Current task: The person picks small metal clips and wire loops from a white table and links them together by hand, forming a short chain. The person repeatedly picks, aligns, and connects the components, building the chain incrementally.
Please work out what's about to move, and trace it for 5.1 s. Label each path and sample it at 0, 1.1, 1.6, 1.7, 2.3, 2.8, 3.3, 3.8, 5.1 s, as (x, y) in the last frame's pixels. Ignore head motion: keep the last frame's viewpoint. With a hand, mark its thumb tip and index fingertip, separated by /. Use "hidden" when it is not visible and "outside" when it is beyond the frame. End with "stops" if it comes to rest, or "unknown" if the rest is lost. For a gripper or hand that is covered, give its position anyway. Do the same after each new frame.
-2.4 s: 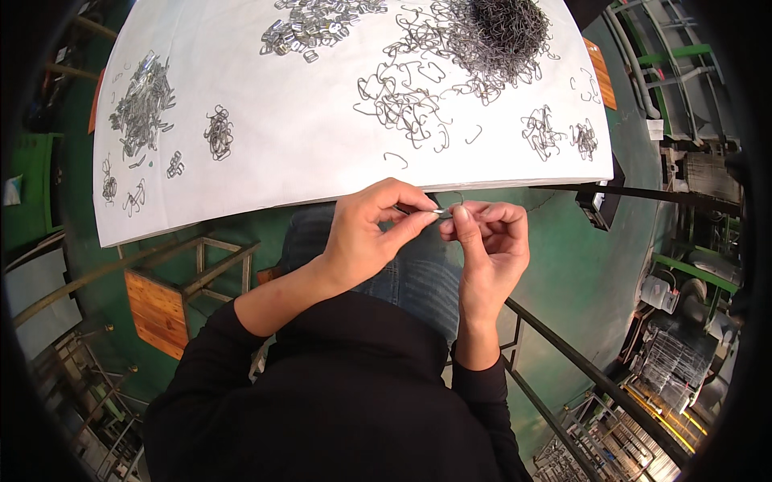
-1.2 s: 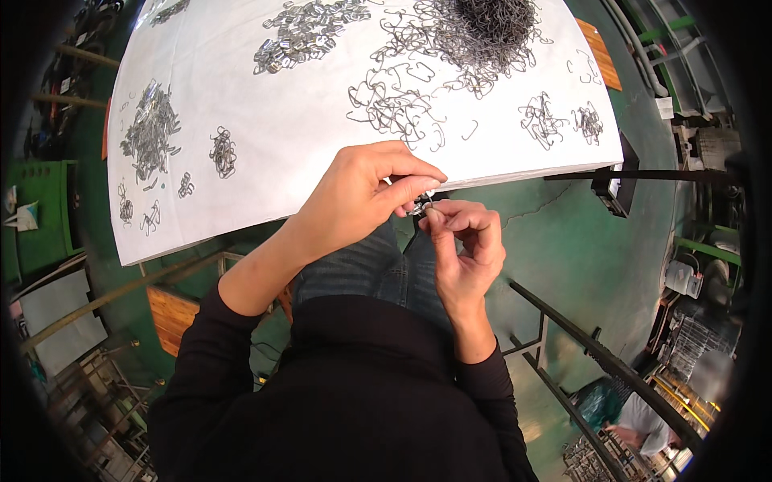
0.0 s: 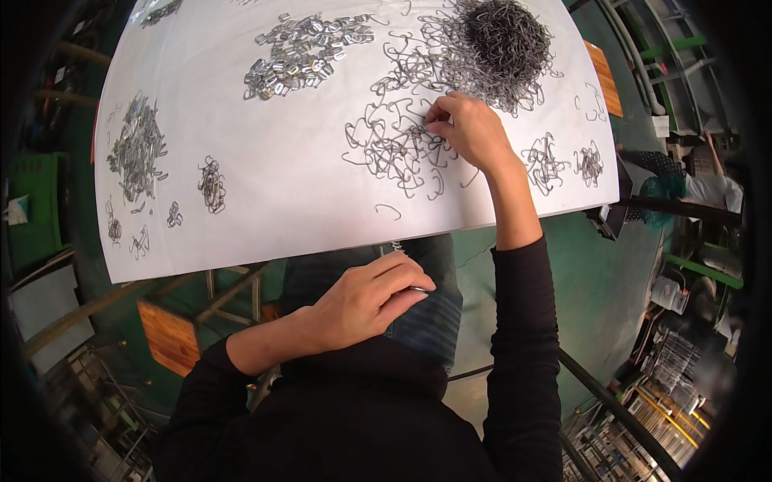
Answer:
chain of metal clips and wire loops: (397, 249) hidden (398, 288) (398, 289) (402, 280) (405, 279) (415, 283) (413, 273) (403, 284)
wire loop: hidden hidden hidden (430, 126) (457, 249) (441, 280) (446, 289) (431, 267) hidden
flat metal clip: hidden hidden hidden hidden hidden hidden (329, 57) (383, 160) (425, 284)
left hand: (420, 298)/(429, 288) (417, 303)/(421, 296) (410, 291)/(420, 283) (409, 292)/(420, 283) (407, 285)/(411, 276) (403, 272)/(404, 259) (336, 69)/(335, 64) (379, 168)/(383, 153) (412, 287)/(420, 279)
right hand: (435, 126)/(437, 123) (434, 125)/(436, 120) (438, 123)/(444, 118) (432, 123)/(440, 117) (457, 257)/(476, 237) (441, 290)/(465, 291) (442, 298)/(465, 301) (432, 278)/(451, 283) (479, 123)/(485, 119)

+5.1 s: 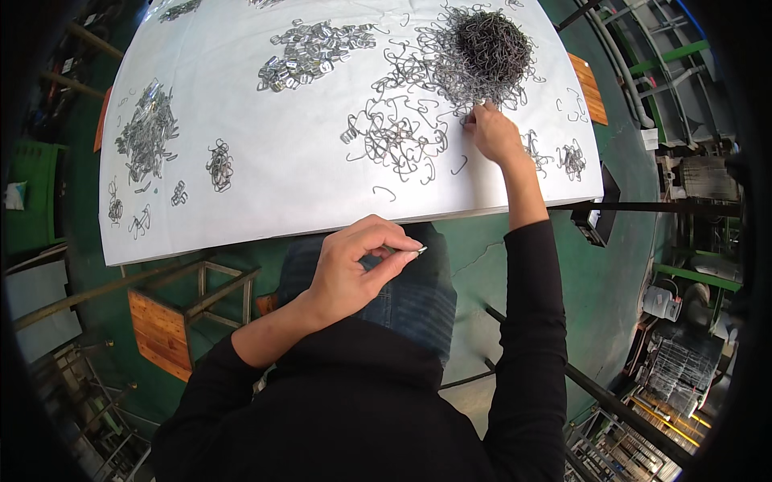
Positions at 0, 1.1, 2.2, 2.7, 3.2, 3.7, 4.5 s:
chain of metal clips and wire loops: (398, 251) (408, 240) (423, 239) (404, 250) (374, 222) (376, 225) (399, 258)
flat metal clip: (420, 251) (437, 245) hidden hidden hidden hidden hidden
wire loop: (468, 119) (455, 245) (425, 240) hidden hidden hidden hidden
flat metal clip: hidden (337, 94) (425, 231) (425, 247) (420, 253) (413, 251) (421, 254)
wire loop: hidden hidden hidden hidden (393, 60) (418, 107) (432, 250)
left hand: (407, 254)/(414, 245) (338, 104)/(340, 95) (415, 237)/(421, 228) (415, 253)/(421, 241) (414, 258)/(414, 247) (406, 256)/(412, 245) (402, 253)/(404, 243)
right hand: (468, 124)/(473, 120) (450, 256)/(469, 265) (423, 251)/(436, 254) (385, 100)/(402, 72) (394, 66)/(402, 67) (417, 110)/(419, 107) (427, 264)/(460, 251)

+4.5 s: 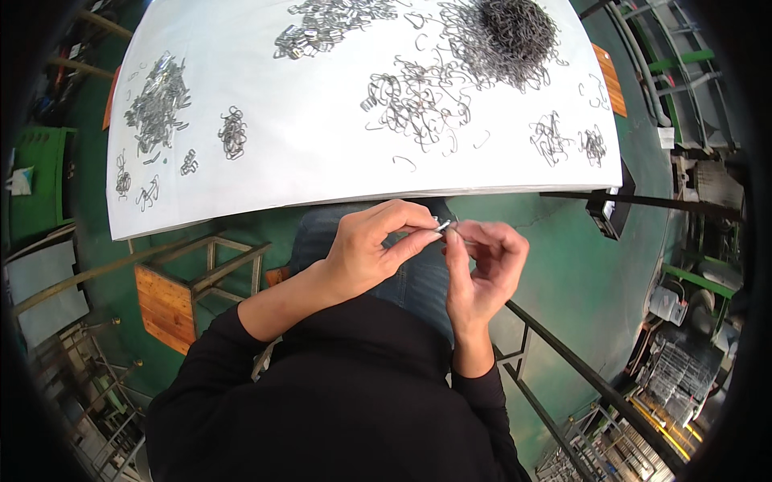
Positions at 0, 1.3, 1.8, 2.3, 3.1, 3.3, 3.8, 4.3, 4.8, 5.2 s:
chain of metal clips and wire loops: (420, 229) (423, 217) (406, 217) (396, 229) (423, 225) (423, 218) (423, 227) (421, 220) (423, 214) (433, 207)
wire loop: (455, 222) (426, 218) hidden hidden hidden hidden hidden hidden hidden hidden
flat metal clip: (368, 104) (428, 208) (431, 213) (424, 225) (442, 221) hidden hidden hidden hidden hidden
wire loop: hidden hidden hidden (413, 63) (461, 217) (479, 230) (481, 232) (473, 227) (446, 207) hidden
flat metal clip: hidden hidden hidden hidden hidden hidden hidden (325, 30) (385, 87) (442, 188)
left hand: (423, 224)/(426, 213) (413, 208)/(418, 198) (420, 221)/(423, 210) (419, 233)/(420, 224) (427, 229)/(434, 216) (437, 385)/(467, 407) outside (327, 35)/(326, 25) (381, 97)/(388, 82) (428, 190)/(432, 178)
right hand: (449, 236)/(484, 224) (423, 226)/(449, 220) (449, 99)/(455, 99) (415, 65)/(423, 68) (453, 229)/(460, 233) (470, 238)/(477, 244) (472, 246)/(480, 253) (466, 239)/(473, 248) (442, 218)/(449, 224) (442, 211)/(452, 217)

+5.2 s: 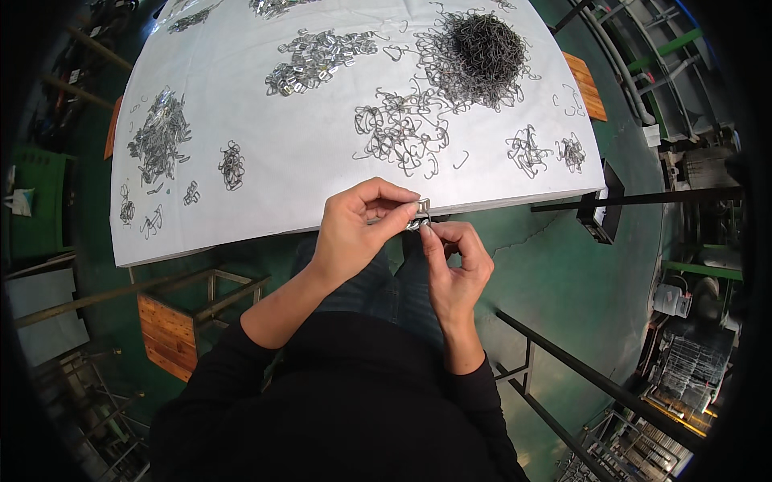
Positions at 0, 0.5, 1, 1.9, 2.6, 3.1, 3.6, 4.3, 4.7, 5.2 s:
chain of metal clips and wire loops: (416, 224) (418, 221) (402, 237) (404, 227) (403, 230) (413, 224) (403, 220) (371, 217) (374, 217) (383, 222)
flat metal clip: (422, 206) (425, 212) (425, 234) (420, 222) hidden hidden hidden hidden hidden hidden
wire loop: hidden hidden (437, 100) (435, 209) (433, 231) hidden hidden hidden hidden hidden
flat metal clip: hidden hidden hidden hidden (331, 68) (418, 210) (422, 216) (421, 258) hidden hidden
left hand: (410, 209)/(413, 197) (410, 218)/(415, 207) (413, 239)/(417, 229) (409, 229)/(408, 219) (329, 83)/(324, 77) (408, 213)/(415, 201) (406, 222)/(414, 212) (411, 261)/(419, 251) (413, 266)/(419, 256) (410, 273)/(420, 262)
right hand: (425, 228)/(434, 232) (421, 227)/(429, 231) (440, 101)/(445, 96) (433, 224)/(456, 215) (430, 242)/(452, 241) (416, 235)/(436, 234) (414, 235)/(432, 235) (382, 151)/(393, 128) (440, 103)/(430, 93) (428, 143)/(410, 140)

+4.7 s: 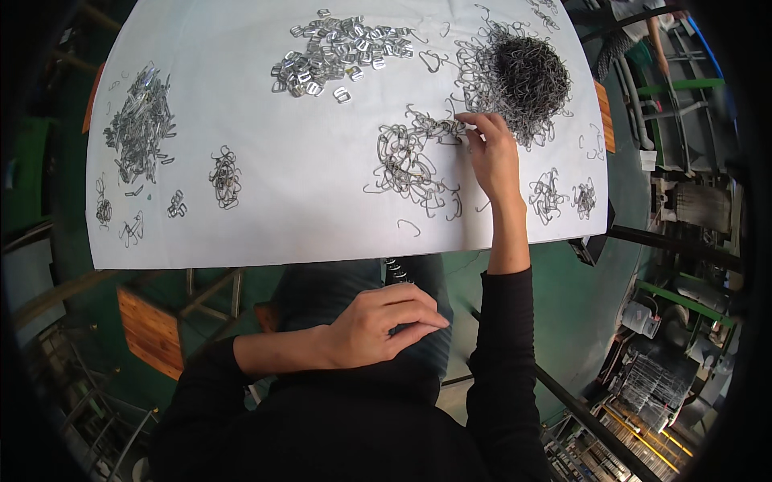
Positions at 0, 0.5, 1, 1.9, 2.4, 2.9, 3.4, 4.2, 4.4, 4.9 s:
chain of metal clips and wire loops: (397, 272) (404, 274) (397, 276) (395, 270) (385, 277) (383, 288) (384, 296) (405, 309) (402, 296) (429, 292)
wire loop: hidden hidden hidden hidden hidden hidden hidden (416, 93) (441, 113) (453, 293)
left hand: (433, 328)/(442, 323) (426, 329)/(440, 325) (429, 333)/(438, 328) (430, 326)/(437, 320) (425, 331)/(432, 325) (425, 339)/(430, 334) (424, 339)/(431, 334) (427, 313)/(434, 306) (426, 298)/(430, 291) (422, 289)/(422, 281)
right hand: (473, 131)/(463, 117) (451, 174)/(433, 168) (451, 137)/(428, 130) (457, 111)/(457, 107) (463, 90)/(466, 86) (410, 82)/(414, 75) (430, 113)/(436, 109) (418, 95)/(423, 95) (441, 126)/(445, 120) (451, 304)/(449, 298)

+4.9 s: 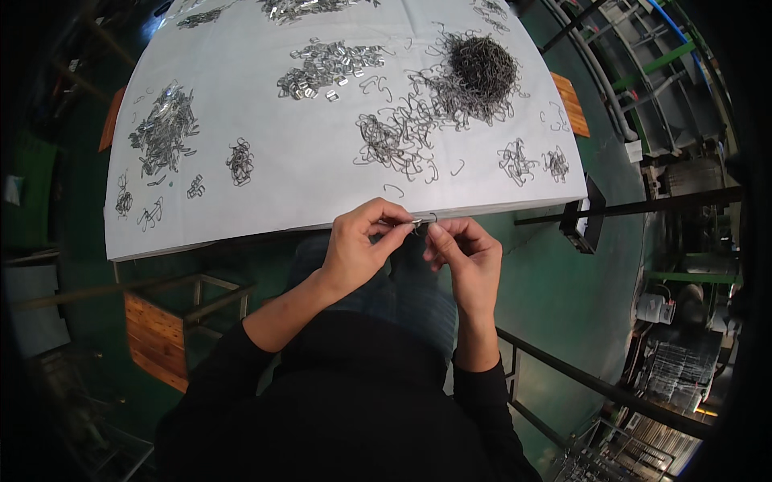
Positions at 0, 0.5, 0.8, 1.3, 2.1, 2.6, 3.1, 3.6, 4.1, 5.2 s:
chain of metal clips and wire loops: (413, 225) (406, 228) (409, 233) (423, 231) (406, 237) (373, 213) (399, 241) (403, 226) (405, 223) (425, 222)
wire loop: (433, 219) (447, 223) (443, 234) hidden hidden hidden hidden hidden hidden hidden
flat metal clip: hidden hidden (331, 88) (428, 214) (427, 240) (423, 244) (423, 242) (419, 225) (432, 231) hidden
wire loop: hidden hidden hidden hidden hidden hidden (422, 82) (439, 212) (447, 226) (426, 222)
left hand: (407, 227)/(406, 218) (360, 141)/(360, 134) (336, 99)/(332, 91) (423, 219)/(425, 212) (418, 247)/(421, 235) (415, 252)/(418, 238) (416, 248)/(418, 236) (412, 233)/(414, 222) (355, 144)/(355, 138) (416, 213)/(421, 203)
right hand: (432, 227)/(431, 227) (443, 232)/(442, 234) (438, 241)/(439, 243) (423, 239)/(427, 239) (435, 106)/(438, 103) (410, 90)/(416, 89) (419, 88)/(427, 86) (444, 223)/(457, 213) (444, 238)/(461, 240) (425, 232)/(439, 230)

